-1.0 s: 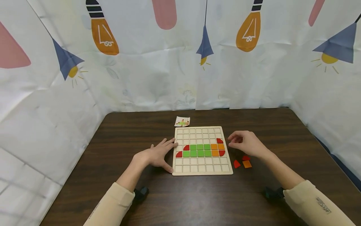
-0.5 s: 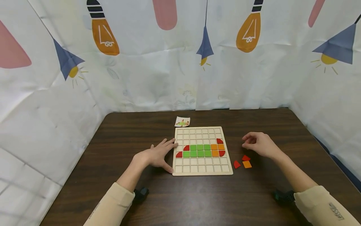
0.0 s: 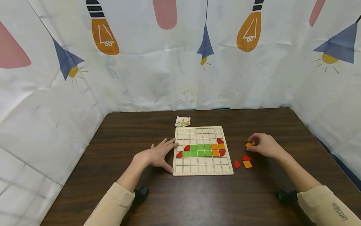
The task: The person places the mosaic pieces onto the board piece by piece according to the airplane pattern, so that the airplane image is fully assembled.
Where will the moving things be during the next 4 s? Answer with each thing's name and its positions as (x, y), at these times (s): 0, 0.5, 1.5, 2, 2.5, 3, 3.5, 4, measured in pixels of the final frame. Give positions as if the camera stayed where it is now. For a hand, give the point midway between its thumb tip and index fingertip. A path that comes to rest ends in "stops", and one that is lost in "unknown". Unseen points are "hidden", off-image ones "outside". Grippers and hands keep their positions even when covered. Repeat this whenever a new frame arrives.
orange square tile: (248, 145) (249, 145) (239, 139) (230, 137) (221, 138) (214, 137) (207, 139) (202, 140)
right hand: (244, 147) (246, 148) (236, 142) (227, 140) (218, 140) (210, 139) (202, 141) (196, 142)

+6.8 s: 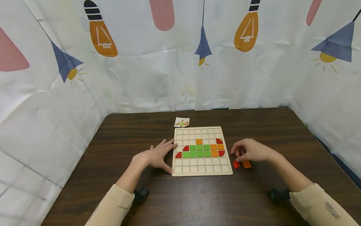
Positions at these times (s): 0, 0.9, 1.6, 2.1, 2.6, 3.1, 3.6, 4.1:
red quarter-circle tile: (236, 164) (234, 160) (230, 153) (224, 149) (217, 143) (208, 138) (202, 137) (199, 135)
right hand: (231, 159) (231, 161) (228, 155) (220, 151) (213, 145) (203, 140) (198, 138) (195, 136)

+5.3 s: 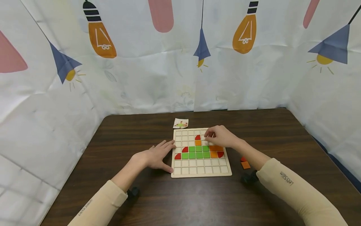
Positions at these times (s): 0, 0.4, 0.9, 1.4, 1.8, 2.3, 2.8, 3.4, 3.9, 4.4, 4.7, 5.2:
orange square tile: (245, 165) (245, 165) (245, 165) (245, 165) (246, 166) (238, 164) (237, 163) (236, 162) (233, 161) (226, 159) (221, 157) (212, 158)
right hand: (200, 140) (207, 145) (218, 152) (229, 160) (238, 165) (235, 166) (234, 166) (233, 165) (230, 164) (224, 162) (219, 161) (209, 162)

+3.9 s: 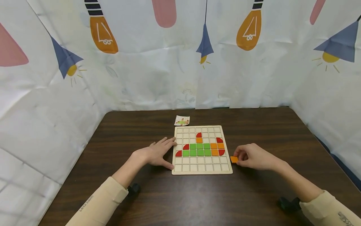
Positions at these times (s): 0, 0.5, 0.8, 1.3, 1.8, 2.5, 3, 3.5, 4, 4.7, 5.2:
orange square tile: (234, 159) (228, 157) (223, 155) (213, 156) (205, 160) (201, 160) stops
right hand: (232, 162) (225, 160) (220, 159) (210, 160) (202, 162) (197, 163) (205, 163) (223, 159) (237, 157) (241, 158) (240, 158)

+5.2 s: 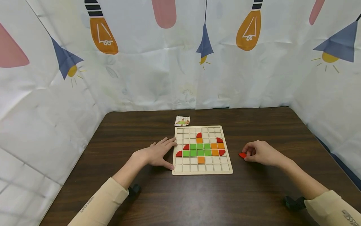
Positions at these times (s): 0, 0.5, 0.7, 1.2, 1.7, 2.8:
red quarter-circle tile: (243, 155) (239, 153) (236, 152) (229, 153) (222, 155) (206, 167)
right hand: (240, 158) (236, 156) (234, 156) (226, 157) (219, 158) (202, 171)

